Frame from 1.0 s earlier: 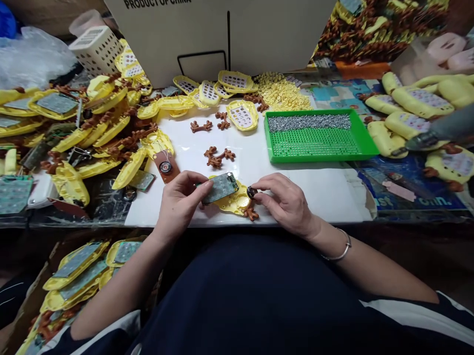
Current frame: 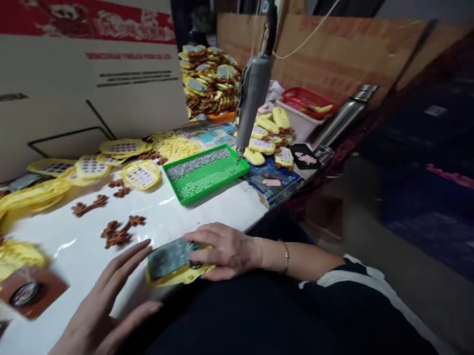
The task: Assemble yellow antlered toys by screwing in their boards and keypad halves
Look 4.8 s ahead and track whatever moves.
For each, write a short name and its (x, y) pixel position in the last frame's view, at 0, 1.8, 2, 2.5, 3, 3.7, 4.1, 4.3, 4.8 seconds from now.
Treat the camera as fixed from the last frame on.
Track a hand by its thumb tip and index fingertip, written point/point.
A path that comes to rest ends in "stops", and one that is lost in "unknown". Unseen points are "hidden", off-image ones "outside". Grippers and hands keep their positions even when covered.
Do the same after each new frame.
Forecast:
yellow antlered toy shell: (16, 258) (16, 258) (16, 258) outside (37, 284) (62, 314) (62, 314) (62, 314) (52, 329)
green and brown circuit board: (33, 291) (33, 291) (33, 291) (36, 287) (34, 341) (51, 330) outside outside outside
small round black speaker: (25, 294) (25, 294) (25, 294) (41, 310) (61, 330) (89, 297) (129, 295) (132, 293) (81, 309)
brown plastic antlers: hidden hidden hidden hidden (15, 261) (38, 288) (38, 288) (38, 288) (50, 285)
left hand: (149, 289)/(150, 249) (37, 258)/(50, 253) outside (57, 286)/outside outside/(3, 339) (42, 349)/(20, 315) outside/(45, 337) outside/(41, 344) outside

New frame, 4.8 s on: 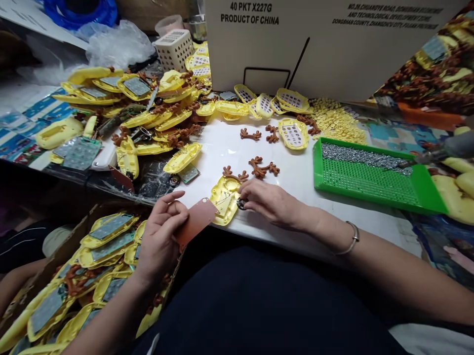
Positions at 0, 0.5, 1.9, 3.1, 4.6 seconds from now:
yellow antlered toy shell: (225, 199) (220, 196) (220, 197) (249, 203) (258, 202)
green and brown circuit board: (196, 221) (194, 204) (203, 199) (281, 175) (258, 237)
small round black speaker: (241, 203) (233, 189) (229, 196) (263, 202) (267, 201)
brown plastic antlers: (235, 175) (242, 203) hidden (274, 208) (289, 198)
left hand: (188, 211)/(183, 194) (183, 198)/(177, 186) (194, 192)/(188, 179) (260, 208)/(253, 185) (255, 214)/(263, 216)
right hand: (242, 207)/(241, 207) (236, 187)/(235, 189) (230, 194)/(234, 195) (282, 181)/(283, 188) (296, 215)/(287, 215)

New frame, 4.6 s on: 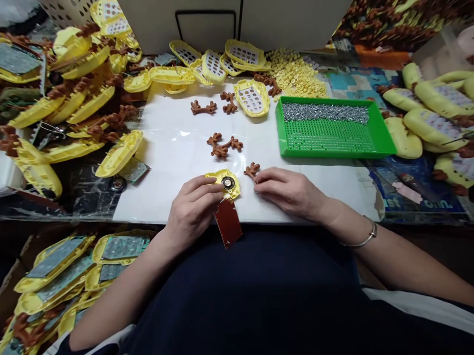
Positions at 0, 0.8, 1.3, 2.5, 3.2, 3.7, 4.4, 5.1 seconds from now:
green and brown circuit board: (228, 222) (228, 222) (228, 222) (228, 222) (228, 220) (240, 194) (247, 175) (253, 168)
brown plastic antlers: (253, 173) (237, 174) (240, 178) (244, 181) (241, 180) (241, 177) hidden hidden
left hand: (220, 199)/(228, 200) (219, 198)/(227, 200) (219, 198)/(225, 200) (219, 197)/(225, 200) (216, 197)/(224, 201) (222, 197)/(226, 191) (224, 185)/(227, 182) (229, 188)/(228, 185)
right hand: (261, 189)/(254, 191) (244, 190)/(234, 187) (238, 168)/(232, 164) (229, 168)/(232, 171) (233, 257)/(228, 232) (264, 209)/(247, 203) (264, 156)/(256, 158) (253, 160)/(259, 160)

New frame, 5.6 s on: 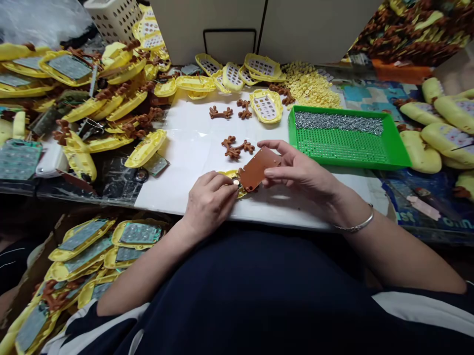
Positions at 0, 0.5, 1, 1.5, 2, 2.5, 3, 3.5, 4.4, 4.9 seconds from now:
yellow antlered toy shell: (230, 183) (229, 185) (228, 185) (223, 184) (228, 186) (224, 185) (226, 188) (223, 190) (219, 193) (241, 192)
green and brown circuit board: (258, 169) (249, 165) (249, 160) (243, 159) (251, 159) (246, 166) (233, 170) (228, 172) (223, 177) (246, 187)
left hand: (237, 191)/(238, 191) (237, 189)/(236, 193) (235, 187)/(235, 192) (239, 191)/(237, 194) (234, 183)/(233, 189) (233, 188)/(237, 190) (234, 192)/(233, 195) (233, 203)/(234, 194) (220, 204)/(211, 183) (248, 208)/(227, 165)
right hand: (262, 172)/(256, 147) (247, 155)/(255, 151) (245, 157)/(246, 147) (238, 153)/(245, 147) (246, 154)/(253, 150) (244, 171)/(236, 148) (235, 169)/(227, 166) (228, 168)/(218, 167) (221, 173)/(215, 171) (243, 180)/(232, 177)

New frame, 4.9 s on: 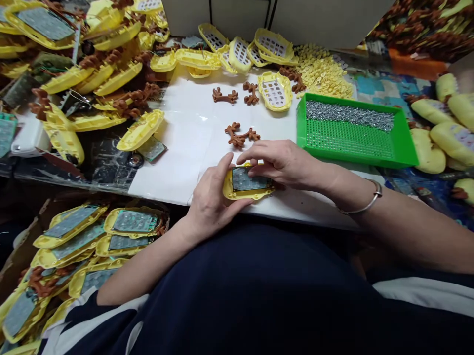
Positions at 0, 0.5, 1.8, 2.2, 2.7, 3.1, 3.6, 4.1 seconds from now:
yellow antlered toy shell: (247, 183) (269, 190) (279, 186) (306, 195) (321, 198) stops
green and brown circuit board: (250, 178) (266, 187) (281, 185) (307, 195) (322, 197) stops
brown plastic antlers: hidden hidden (304, 182) (330, 194) (344, 199) (344, 198) (344, 197) (344, 201)
left hand: (252, 200)/(234, 153) (272, 203)/(261, 154) (274, 195)/(276, 196) (296, 200)/(302, 205) (309, 201)/(318, 205) (310, 201)/(318, 203) (311, 206)/(313, 209) (311, 206)/(311, 209)
right hand: (248, 170)/(236, 167) (263, 177)/(252, 176) unknown

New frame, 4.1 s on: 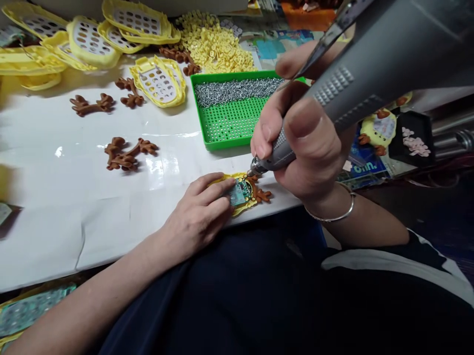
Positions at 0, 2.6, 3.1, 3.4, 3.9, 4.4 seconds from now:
yellow antlered toy shell: (236, 195) (224, 192) (222, 193) (220, 194) (192, 201) (163, 213)
green and brown circuit board: (238, 194) (221, 191) (218, 192) (214, 194) (192, 199) (161, 211)
brown plastic antlers: (259, 190) hidden hidden hidden (226, 184) (200, 190)
gray electric screwdriver: (370, 74) hidden hidden hidden hidden outside
left hand: (229, 208)/(231, 211) (220, 211)/(203, 170) (218, 210)/(205, 170) (215, 209)/(204, 172) (182, 221)/(136, 173) (95, 175)/(88, 146)

